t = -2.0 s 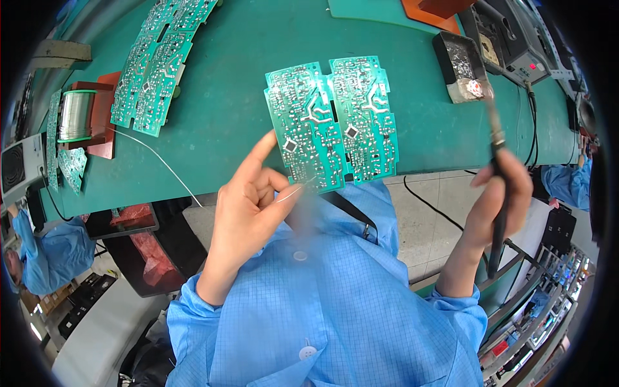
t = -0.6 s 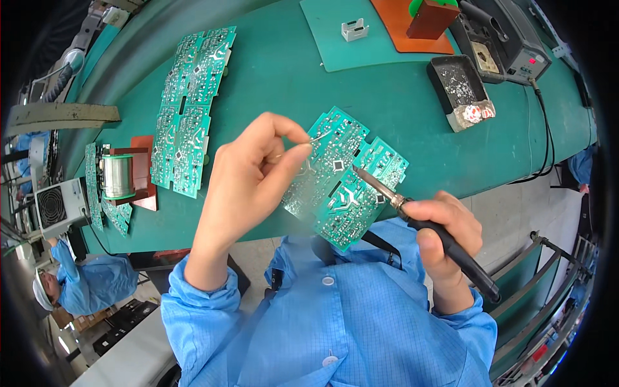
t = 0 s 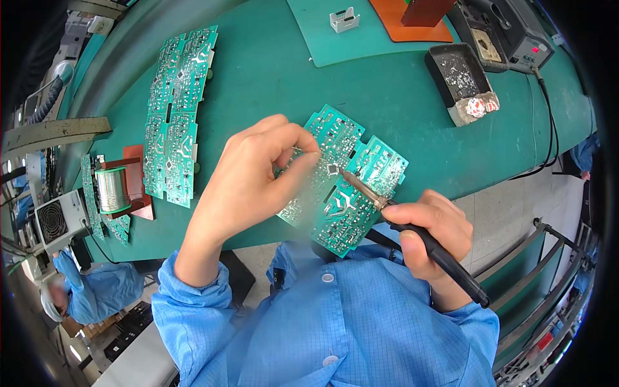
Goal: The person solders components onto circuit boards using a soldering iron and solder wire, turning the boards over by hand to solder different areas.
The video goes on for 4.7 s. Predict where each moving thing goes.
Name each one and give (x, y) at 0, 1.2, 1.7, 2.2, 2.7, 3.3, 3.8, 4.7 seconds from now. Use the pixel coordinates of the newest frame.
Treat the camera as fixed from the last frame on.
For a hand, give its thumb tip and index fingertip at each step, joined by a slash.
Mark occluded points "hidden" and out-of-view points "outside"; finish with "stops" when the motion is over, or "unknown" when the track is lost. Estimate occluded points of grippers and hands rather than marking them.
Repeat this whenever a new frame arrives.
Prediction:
soldering iron with black handle: (408, 223) (408, 224) (497, 169) (415, 217) (456, 211) (420, 224) stops
left hand: (306, 158)/(304, 154) (284, 193)/(281, 165) (287, 200)/(278, 169) (285, 205)/(280, 172) stops
right hand: (401, 236)/(397, 210) (396, 229)/(394, 206) (489, 157)/(490, 140) (408, 230)/(400, 201) (462, 231)/(447, 200) (418, 250)/(406, 207) (406, 233)/(397, 203) (420, 242)/(403, 202)

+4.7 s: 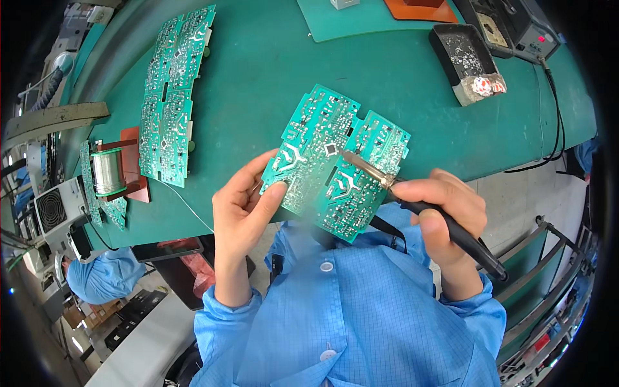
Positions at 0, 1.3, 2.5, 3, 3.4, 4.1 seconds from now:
green double circuit board panel: (336, 164) (336, 161) (345, 186) stops
soldering iron with black handle: (421, 201) (496, 137) (476, 172) stops
thin silver solder wire: (196, 214) (178, 199) (190, 215) stops
left hand: (281, 186)/(273, 153) (217, 190)/(223, 170) (276, 213)/(256, 157) (273, 213)/(257, 158) (272, 211)/(256, 157) (272, 215)/(248, 158)
right hand: (424, 223)/(405, 182) (477, 133)/(479, 112) (425, 221)/(470, 186) (424, 227)/(473, 188) (416, 226)/(472, 196) (423, 218)/(469, 193)

